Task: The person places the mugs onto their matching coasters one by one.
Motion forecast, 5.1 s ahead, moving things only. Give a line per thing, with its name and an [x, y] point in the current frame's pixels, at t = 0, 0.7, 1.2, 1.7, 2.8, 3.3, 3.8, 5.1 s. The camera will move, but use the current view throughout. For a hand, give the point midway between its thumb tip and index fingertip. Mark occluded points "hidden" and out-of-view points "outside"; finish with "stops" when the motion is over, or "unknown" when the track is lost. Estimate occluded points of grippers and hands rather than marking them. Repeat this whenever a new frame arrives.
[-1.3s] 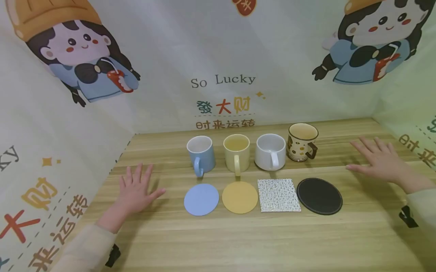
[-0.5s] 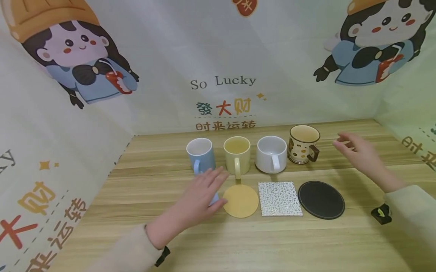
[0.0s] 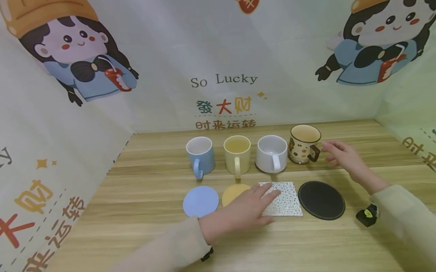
cream patterned mug with brown handle: [304, 144] [304, 144] [304, 144] [304, 143] [307, 144] [313, 148] [320, 156] [331, 177]
left hand: [267, 198] [296, 220] [296, 215] stops
right hand: [310, 143] [299, 151] [297, 150] [299, 151] [305, 152] [313, 157] [320, 165] [334, 186]

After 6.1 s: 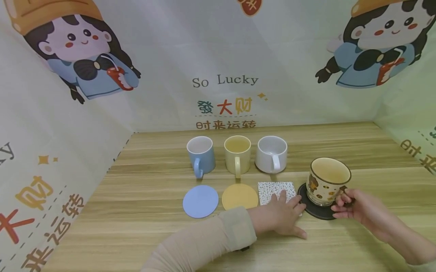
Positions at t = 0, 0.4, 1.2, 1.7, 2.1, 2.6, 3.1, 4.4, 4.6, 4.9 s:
right hand: [331, 193] [331, 195] [336, 180] [328, 155] [295, 145] [272, 152] [269, 162] [265, 162] stops

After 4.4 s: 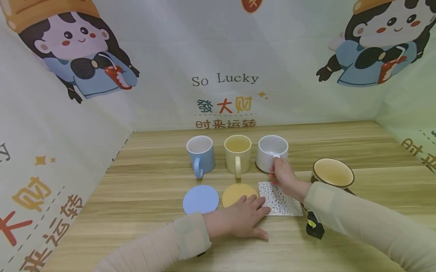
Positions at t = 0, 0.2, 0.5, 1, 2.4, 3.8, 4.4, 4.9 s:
white mug: [272, 153] [272, 154] [272, 154] [272, 154] [273, 166] [280, 179] [280, 181] [282, 183]
right hand: [265, 161] [265, 161] [266, 161] [266, 161] [273, 173] [283, 188] [284, 192] [286, 194]

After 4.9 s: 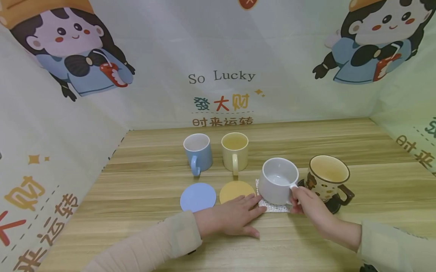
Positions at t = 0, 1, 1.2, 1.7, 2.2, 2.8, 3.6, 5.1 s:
left hand: [255, 214] [232, 177] [225, 165] [227, 161] [230, 159] [235, 160] [233, 159] [223, 160]
right hand: [282, 191] [286, 180] [275, 188] [240, 211] [235, 217] [235, 217] unknown

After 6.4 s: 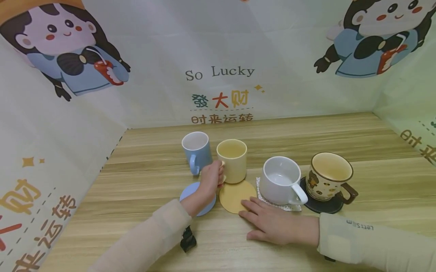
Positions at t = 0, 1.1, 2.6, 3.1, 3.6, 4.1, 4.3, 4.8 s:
yellow mug: [232, 161] [230, 167] [236, 177] [235, 180] stops
left hand: [215, 167] [211, 172] [218, 184] [221, 189] [222, 192] stops

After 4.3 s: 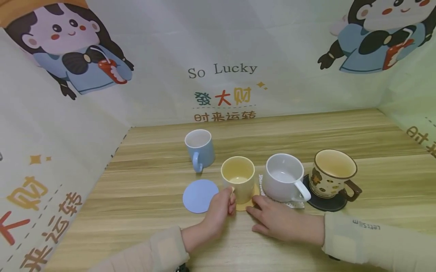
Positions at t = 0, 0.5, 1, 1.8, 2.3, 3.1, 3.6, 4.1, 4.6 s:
left hand: [226, 190] [228, 191] [201, 175] [188, 158] [190, 158] [196, 156] [196, 156] [195, 156] [191, 158]

